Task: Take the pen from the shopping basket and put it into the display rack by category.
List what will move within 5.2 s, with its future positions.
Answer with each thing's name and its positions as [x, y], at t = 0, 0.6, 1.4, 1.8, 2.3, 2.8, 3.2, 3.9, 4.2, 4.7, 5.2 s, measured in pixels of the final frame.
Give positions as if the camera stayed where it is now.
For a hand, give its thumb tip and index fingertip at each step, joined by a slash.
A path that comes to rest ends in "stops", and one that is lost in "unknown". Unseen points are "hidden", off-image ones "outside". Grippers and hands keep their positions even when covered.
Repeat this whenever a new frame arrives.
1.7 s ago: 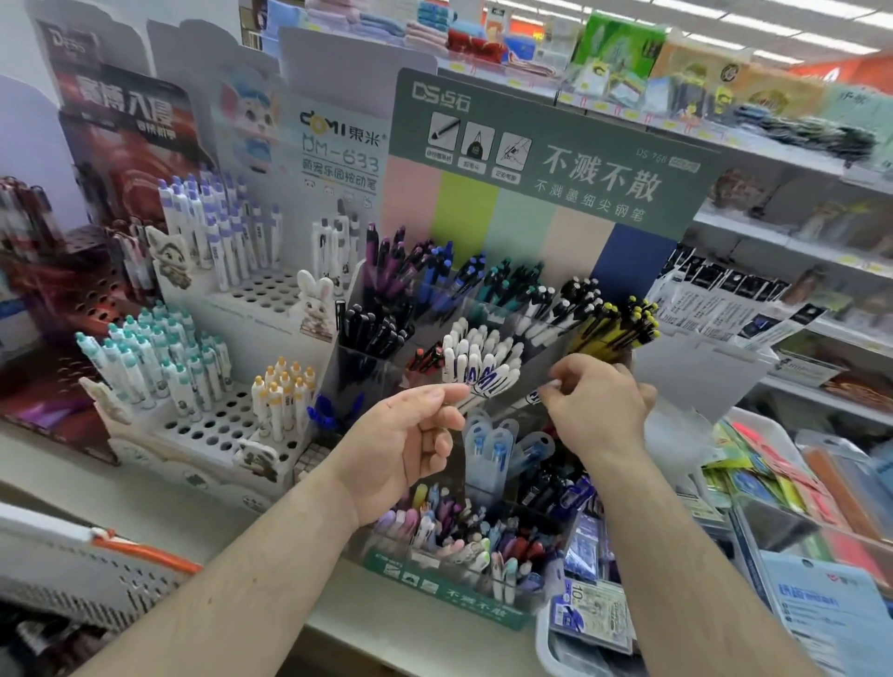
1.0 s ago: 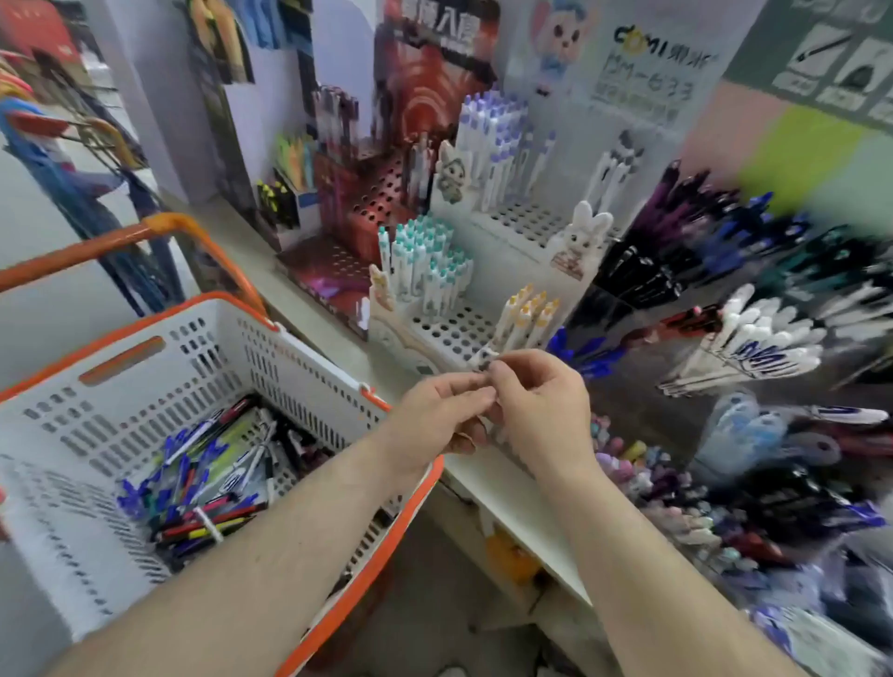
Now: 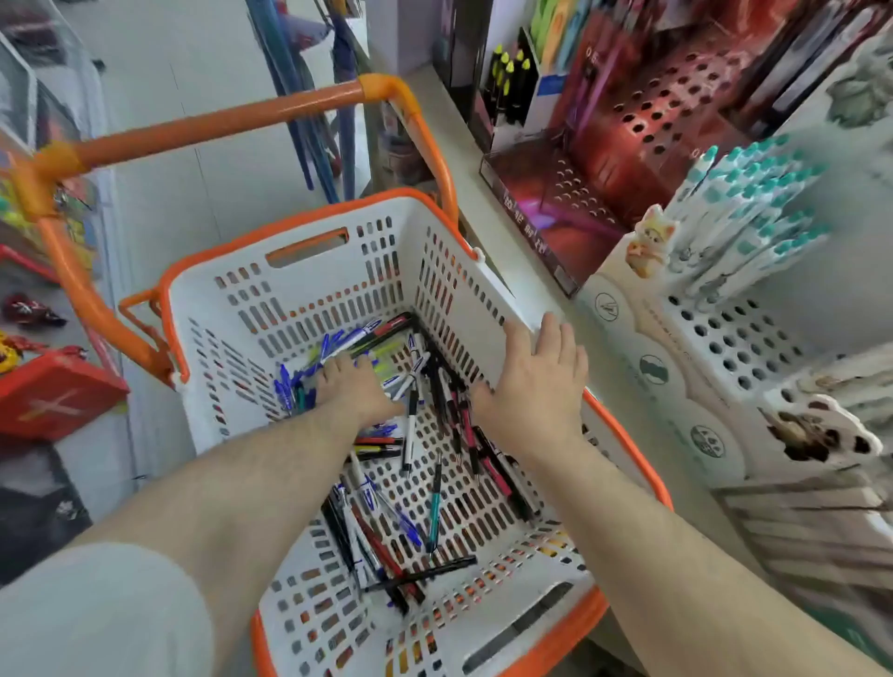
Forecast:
bunch of assorted pens: [366, 370] [390, 409] [392, 448] [399, 452] [402, 402] [413, 431] [411, 444] [413, 480] [410, 481] [430, 467] [454, 370]
neon green pen in clear case: hidden hidden hidden hidden [441, 366] [440, 354] [438, 373] [535, 361] [558, 346] [512, 393] [456, 545]
left hand: [410, 403]/[361, 359] [424, 435]/[392, 369] [397, 498]/[395, 418] [395, 465]/[398, 443] [432, 394]/[420, 375] [432, 389]/[428, 385] [436, 411]/[430, 400] [449, 464]/[441, 440] [450, 471]/[450, 430] [468, 397]/[483, 396] [492, 356]/[447, 304]
right hand: [487, 382]/[512, 327] [464, 379]/[511, 325] [474, 383]/[515, 334] [475, 380]/[514, 332] [512, 356]/[515, 349] [464, 416]/[422, 454] [463, 424]/[416, 463] [500, 287]/[501, 310] [521, 270]/[541, 297] [435, 346]/[457, 371] [474, 375]/[447, 423]

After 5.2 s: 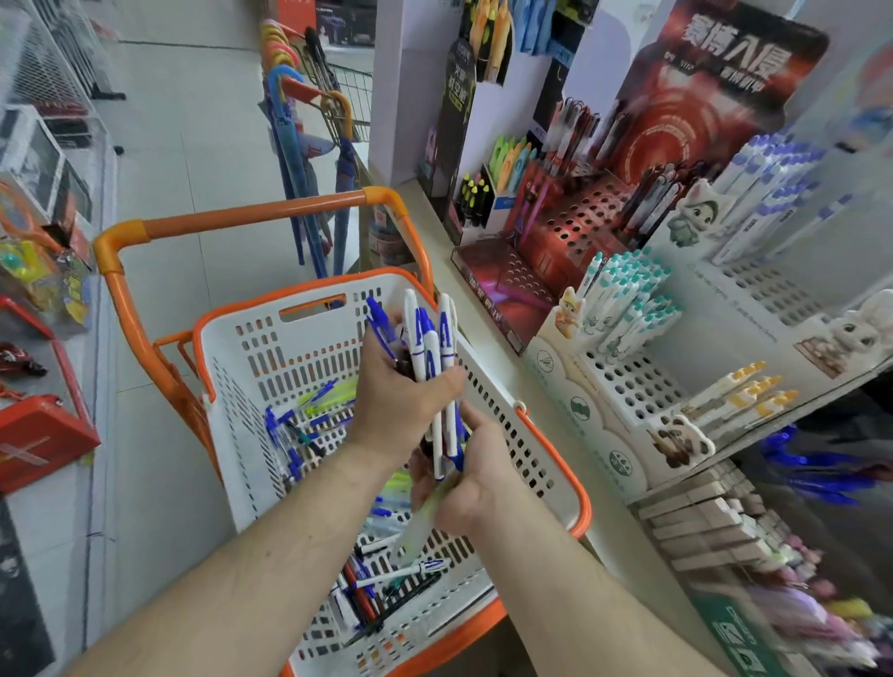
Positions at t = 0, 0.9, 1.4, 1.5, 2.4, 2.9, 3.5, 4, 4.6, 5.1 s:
bunch of assorted pens: [430, 380] [419, 373] [538, 402] [574, 398] [852, 515] [836, 530] [867, 518] [882, 521] [885, 535] [868, 513]
neon green pen in clear case: [426, 516] [486, 478] [643, 487] [667, 444] outside outside outside outside outside outside
left hand: [455, 376]/[426, 340] [457, 378]/[456, 369] [569, 416]/[578, 414] [610, 423]/[625, 411] [890, 582]/[875, 554] [848, 573]/[862, 564] outside outside outside outside
right hand: [443, 395]/[423, 422] [497, 412]/[466, 425] [636, 422]/[610, 411] [641, 468]/[624, 439] outside outside outside outside outside outside

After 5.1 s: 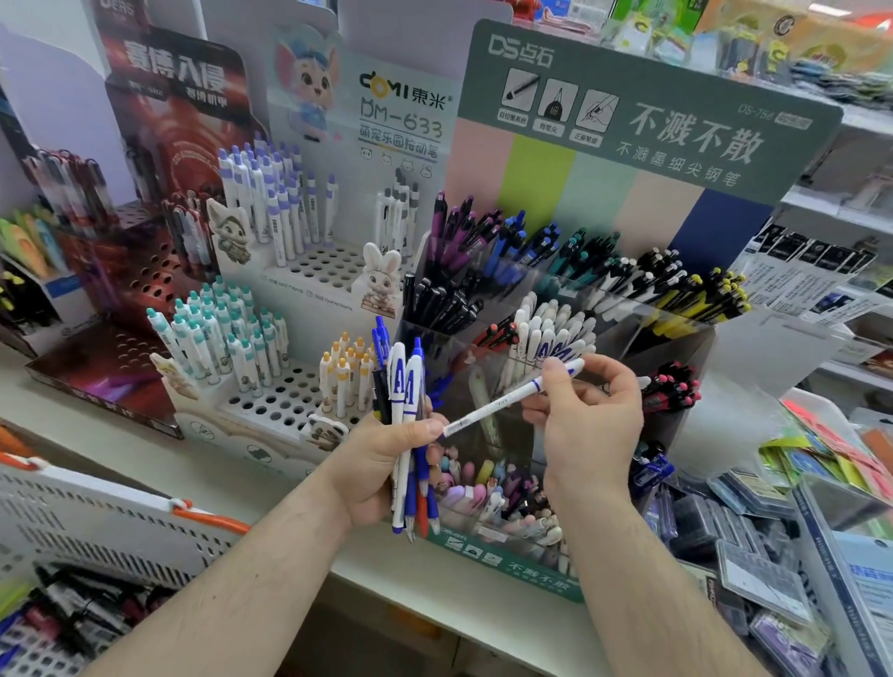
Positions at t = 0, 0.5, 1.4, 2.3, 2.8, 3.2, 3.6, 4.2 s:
bunch of assorted pens: [405, 426] [468, 383] [534, 397] [482, 392] [372, 379] [339, 392] [347, 406] [389, 417]
white pen with blue clip: [509, 398] [646, 344] hidden hidden hidden [625, 388] stops
blue and clear click pen: [420, 419] [478, 377] [557, 379] [576, 377] [515, 357] [442, 364] [405, 389] hidden
red pen: hidden hidden hidden [501, 422] [397, 414] [366, 425] [368, 442] [408, 447]
left hand: [449, 434]/[443, 413] [508, 393]/[503, 385] [583, 416]/[580, 392] [533, 388]/[525, 375] [404, 361]/[403, 351] [383, 368]/[377, 361] [389, 410]/[397, 379] [433, 433]/[441, 406]
right hand: [553, 356]/[575, 357] [750, 343]/[764, 357] [573, 333]/[571, 342] [633, 345]/[630, 342] [562, 332]/[570, 314] [462, 336]/[464, 328] [416, 372]/[407, 361] [418, 353]/[411, 363]

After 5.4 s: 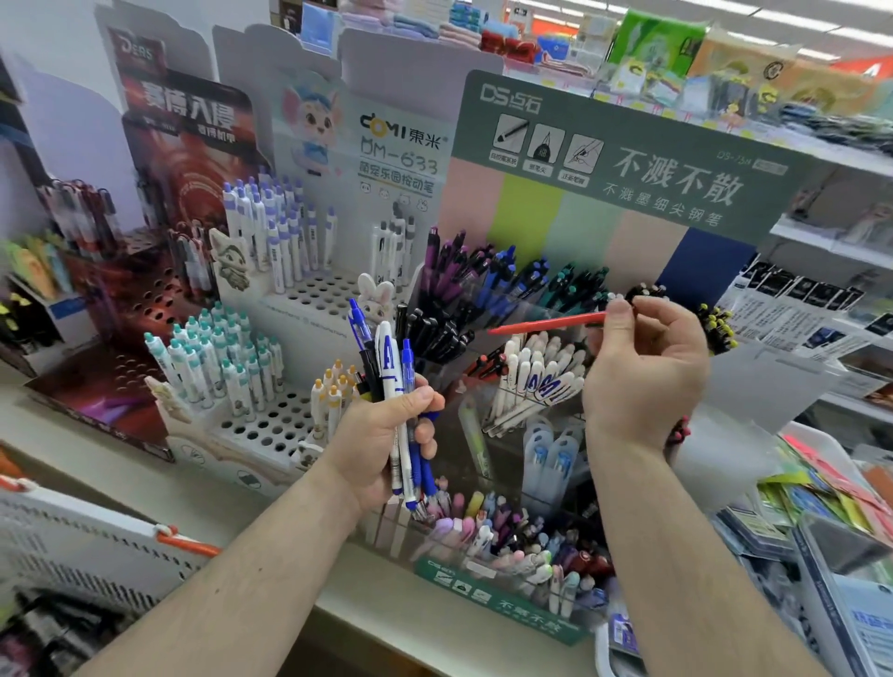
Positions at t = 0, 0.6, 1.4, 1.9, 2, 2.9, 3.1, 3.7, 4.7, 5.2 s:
bunch of assorted pens: [395, 412] [392, 412] [371, 421] [340, 419] [327, 417] [323, 436] [342, 446] [418, 456] [500, 443] [498, 460]
red pen: [551, 322] [465, 363] hidden hidden hidden hidden hidden hidden hidden hidden
blue and clear click pen: [410, 412] [409, 419] [475, 396] [444, 364] [451, 349] [382, 401] hidden hidden hidden hidden
white pen with blue clip: hidden hidden hidden hidden hidden [337, 434] [357, 442] [442, 464] [610, 403] [607, 407]
white pen with blue clip: hidden hidden hidden hidden hidden [320, 429] [340, 436] [421, 440] [501, 439] [506, 458]
blue and clear click pen: hidden hidden hidden hidden hidden [308, 396] [338, 395] [426, 402] [493, 393] [505, 410]
left hand: [434, 395]/[431, 386] [433, 404]/[433, 397] [410, 405]/[406, 412] [363, 376]/[364, 389] [352, 377]/[351, 394] [366, 410]/[355, 428] [385, 426]/[375, 442] [460, 425]/[467, 451] [539, 424]/[535, 439] [547, 458]/[532, 470]
right hand: [622, 297]/[630, 304] [469, 331]/[476, 349] [522, 355]/[516, 370] [516, 353]/[510, 344] [510, 335]/[506, 329] [393, 357]/[391, 359] [356, 378]/[358, 374] [468, 383]/[472, 394] [664, 380]/[663, 369] [551, 370]/[557, 375]

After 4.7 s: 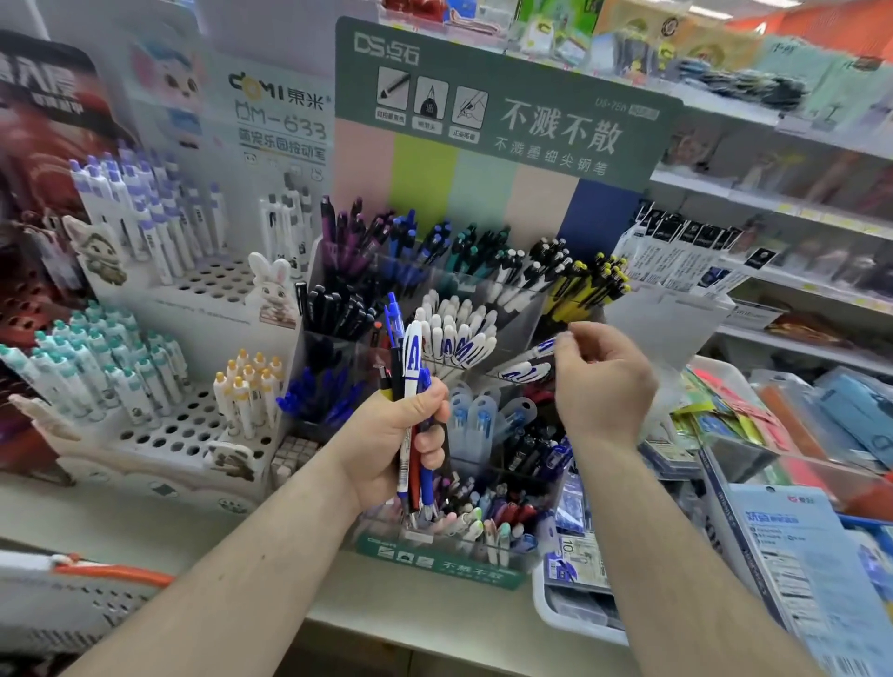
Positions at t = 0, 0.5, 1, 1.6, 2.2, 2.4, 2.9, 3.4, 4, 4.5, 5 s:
bunch of assorted pens: [410, 412] [411, 428] [378, 432] [393, 419] [392, 431] [402, 438] [326, 458] [288, 445] [260, 451] [258, 455] [273, 478]
white pen with blue clip: [409, 408] [418, 425] [483, 383] [557, 339] hidden hidden hidden hidden [508, 357] stops
blue and clear click pen: [398, 363] [414, 379] [375, 375] [387, 364] [402, 374] [420, 392] [433, 372] [378, 368] [372, 392] [342, 401] hidden
red pen: hidden hidden [377, 468] [393, 454] [384, 466] [370, 467] [333, 471] [289, 459] [265, 462] [260, 465] [281, 470]
blue and clear click pen: hidden hidden hidden hidden hidden hidden [344, 463] [303, 457] [278, 459] [271, 462] [290, 482]
left hand: [447, 388]/[444, 403] [460, 420]/[444, 433] [418, 398]/[418, 433] [436, 396]/[433, 423] [439, 422]/[430, 435] [446, 446]/[431, 453] [364, 408]/[382, 416] [305, 382]/[319, 392] [282, 393]/[288, 393] [278, 399]/[284, 400] [319, 441]/[339, 423]
right hand: [568, 330]/[566, 320] [454, 332]/[462, 337] [550, 350]/[549, 341] [618, 314]/[624, 309] [485, 314]/[477, 320] [409, 332]/[436, 367] [483, 340]/[472, 344] [446, 352]/[437, 335] [380, 360]/[373, 348] [357, 397]/[351, 367] [296, 372]/[294, 386]

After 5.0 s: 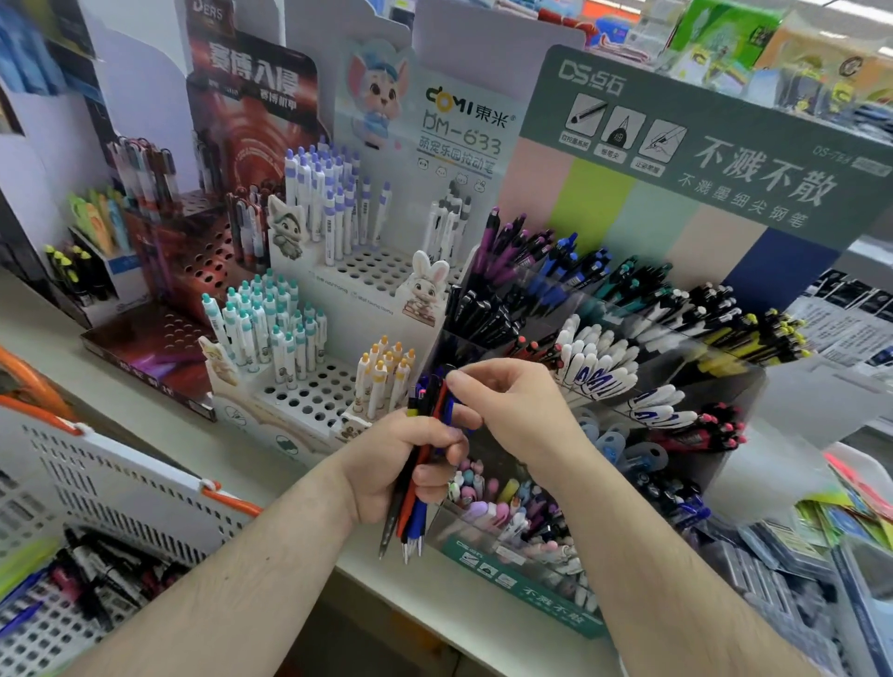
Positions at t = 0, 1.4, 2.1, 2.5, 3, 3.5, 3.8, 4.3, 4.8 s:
bunch of assorted pens: [416, 463] [451, 427] [450, 448] [428, 446] [421, 427] [397, 428] [397, 433] [409, 449] [420, 421]
red pen: [423, 458] [569, 322] hidden hidden hidden hidden hidden hidden hidden
blue and clear click pen: [430, 472] [456, 427] [460, 453] [503, 400] [521, 367] [472, 395] [458, 407] hidden hidden
black pen: hidden hidden hidden hidden hidden [395, 423] [397, 427] [429, 429] [486, 352]
left hand: [462, 440]/[481, 427] [482, 382]/[490, 377] [510, 408]/[506, 416] [462, 388]/[483, 401] [441, 371]/[444, 380] [424, 380]/[417, 384] [431, 388]/[424, 394] [470, 412]/[454, 423] [413, 345]/[441, 346]
right hand: [450, 370]/[445, 382] [625, 298]/[629, 292] [478, 356]/[474, 365] [552, 346]/[537, 362] [600, 349]/[586, 350] [490, 376]/[486, 372] [474, 395]/[471, 384] [475, 360]/[472, 355] [561, 346]/[562, 348]

